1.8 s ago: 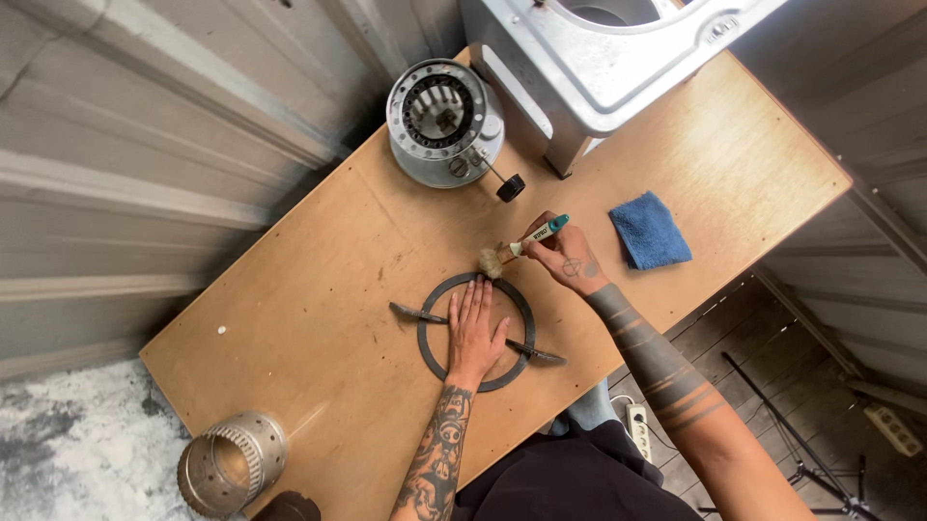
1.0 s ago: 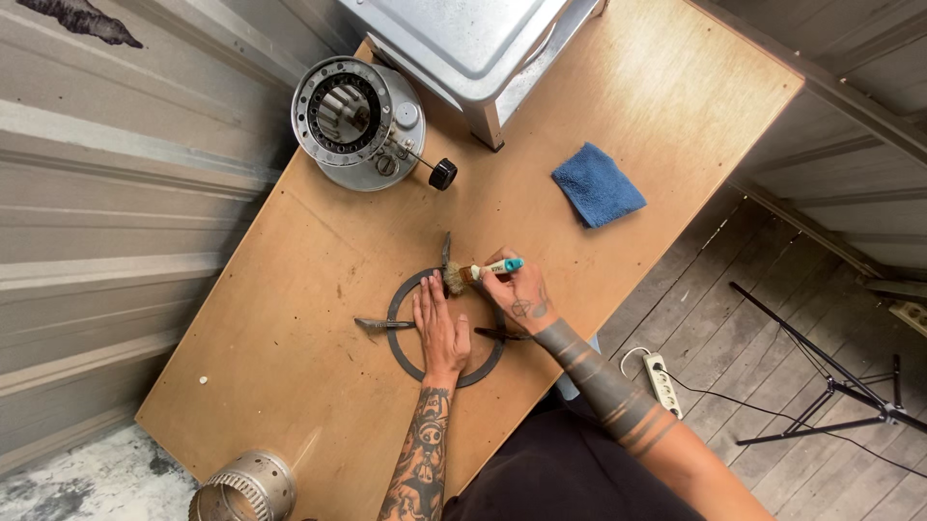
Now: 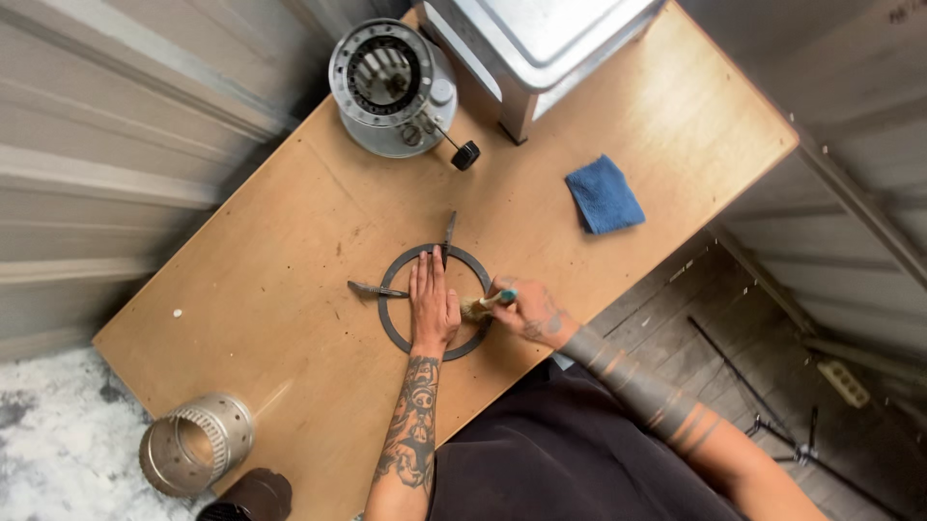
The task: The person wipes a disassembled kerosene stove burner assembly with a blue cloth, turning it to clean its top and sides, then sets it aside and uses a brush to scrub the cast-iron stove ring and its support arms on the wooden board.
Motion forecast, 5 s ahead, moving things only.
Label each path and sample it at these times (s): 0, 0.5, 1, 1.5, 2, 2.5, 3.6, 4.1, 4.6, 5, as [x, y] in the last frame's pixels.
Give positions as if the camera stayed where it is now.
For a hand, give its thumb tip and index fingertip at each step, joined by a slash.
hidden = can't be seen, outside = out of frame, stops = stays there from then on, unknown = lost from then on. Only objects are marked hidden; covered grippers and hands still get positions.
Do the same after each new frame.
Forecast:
small brush with white and teal handle: [490, 302] [471, 301] [461, 286] [508, 311] [493, 327] [472, 285] [532, 322] [465, 302] [484, 286] [490, 263]
left hand: [452, 291]/[435, 248] [441, 303]/[423, 279] [469, 318]/[420, 311] [468, 317]/[420, 306] [467, 317]/[421, 304] [468, 319]/[424, 308] [471, 324]/[430, 311] [471, 318]/[426, 306] stops
right hand: [500, 307]/[499, 298] [478, 311]/[472, 298] [471, 293]/[469, 284] [516, 312]/[508, 309] [507, 339]/[492, 331] [488, 291]/[477, 282] [555, 333]/[540, 323] [479, 311]/[468, 302] [488, 294]/[478, 285] [494, 264]/[485, 258]

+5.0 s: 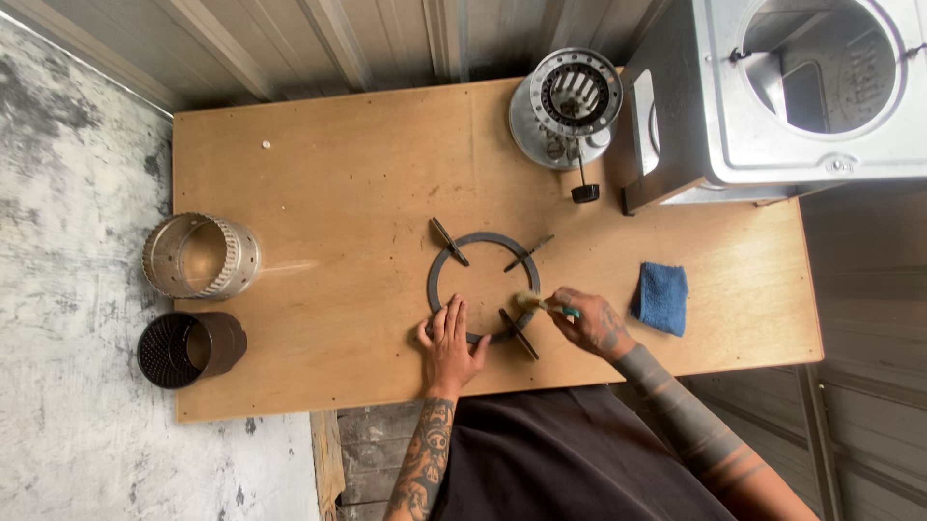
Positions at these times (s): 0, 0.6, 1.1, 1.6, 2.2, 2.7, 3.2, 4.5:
small brush with white and teal handle: [547, 305] [542, 269] [558, 254] [545, 216] [476, 222] [475, 274] [461, 233] [476, 240]
left hand: [488, 335]/[462, 299] [487, 334]/[461, 298] [485, 336]/[459, 302] [487, 336]/[460, 302] [489, 335]/[463, 301] [490, 334]/[462, 302] [442, 293]/[439, 262] [439, 299]/[441, 268]
right hand: [549, 308]/[546, 299] [546, 278]/[536, 265] [557, 258]/[551, 248] [536, 227]/[535, 222] [480, 225]/[477, 221] [477, 282]/[474, 268] [465, 242]/[463, 231] [474, 250]/[474, 240]

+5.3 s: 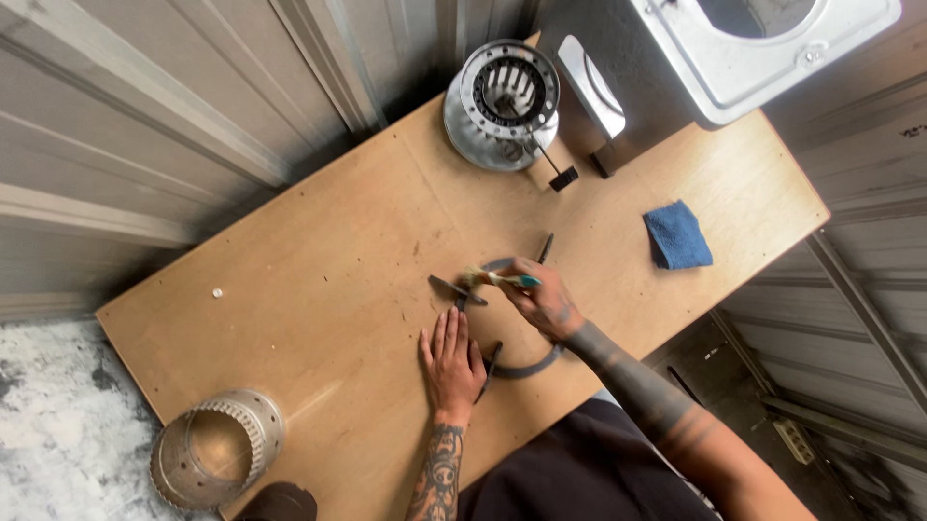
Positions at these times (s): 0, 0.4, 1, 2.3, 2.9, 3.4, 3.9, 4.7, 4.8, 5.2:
small brush with white and teal handle: [500, 279] [518, 298] [516, 335] [511, 363] [514, 293] [477, 333] [471, 246] [504, 277] [483, 296] [494, 305]
left hand: [473, 342]/[461, 312] [472, 335]/[461, 306] [466, 326]/[458, 295] [470, 380]/[461, 368] [472, 379]/[468, 371] [472, 379]/[467, 373] [469, 351]/[451, 330] [468, 336]/[457, 312] stops
right hand: [510, 287]/[513, 282] [525, 299]/[528, 288] [521, 341]/[518, 334] [514, 373]/[500, 368] [512, 300]/[506, 299] [480, 326]/[477, 323] [470, 249]/[473, 243] [501, 279]/[499, 272] [486, 300]/[480, 294] [495, 312]/[490, 303]

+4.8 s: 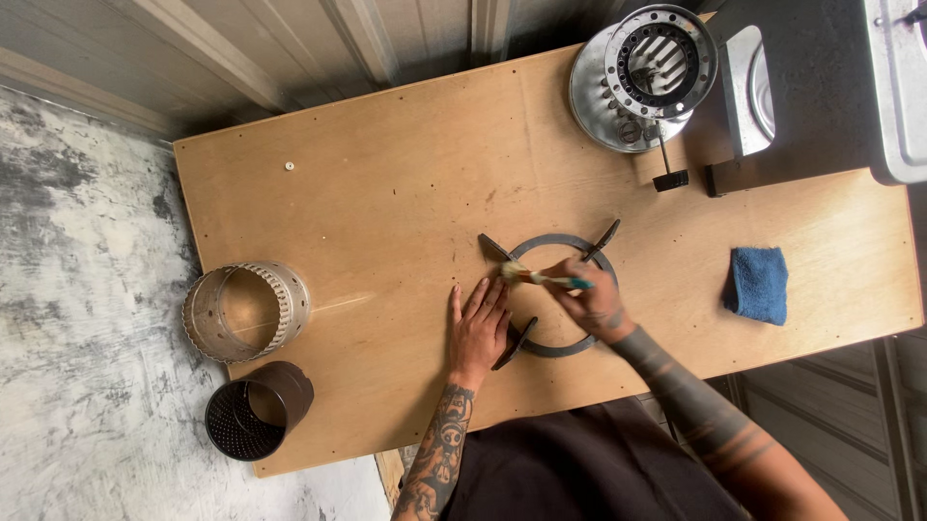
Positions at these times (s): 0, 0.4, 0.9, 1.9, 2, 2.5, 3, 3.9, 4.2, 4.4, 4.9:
small brush with white and teal handle: [546, 279] [558, 294] [503, 248] [535, 292] [558, 303] [547, 266] [605, 261] [627, 288] [626, 282] [650, 252] [646, 209]
left hand: [508, 312]/[506, 285] [511, 312]/[508, 285] [512, 311]/[509, 283] [512, 317]/[501, 288] [512, 317]/[502, 289] [509, 319]/[500, 294] [508, 323]/[499, 296] [534, 310]/[514, 287] [613, 300]/[565, 250] stops
right hand: [547, 285]/[544, 277] [555, 300]/[556, 290] [501, 256]/[499, 243] [538, 298]/[540, 290] [550, 298]/[553, 288] [560, 271]/[564, 260] [594, 267]/[600, 266] [639, 300]/[628, 288] [636, 290]/[625, 277] [645, 267]/[637, 257] [643, 220]/[646, 210]

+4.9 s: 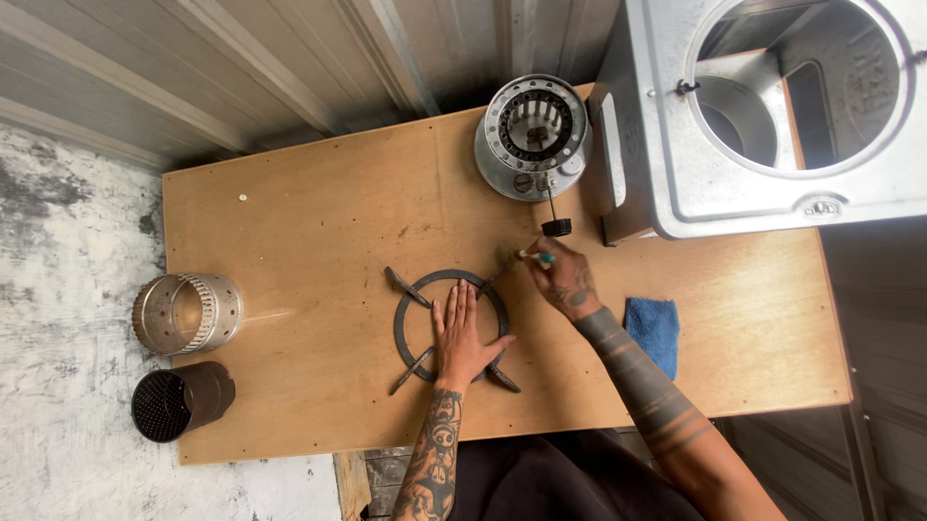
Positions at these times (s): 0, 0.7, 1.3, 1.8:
small brush with white and teal handle: [527, 256] [495, 296] [511, 294] [504, 252]
right hand: [524, 266]/[527, 257] [504, 311]/[499, 300] [520, 293]/[515, 281] [496, 265]/[493, 256]

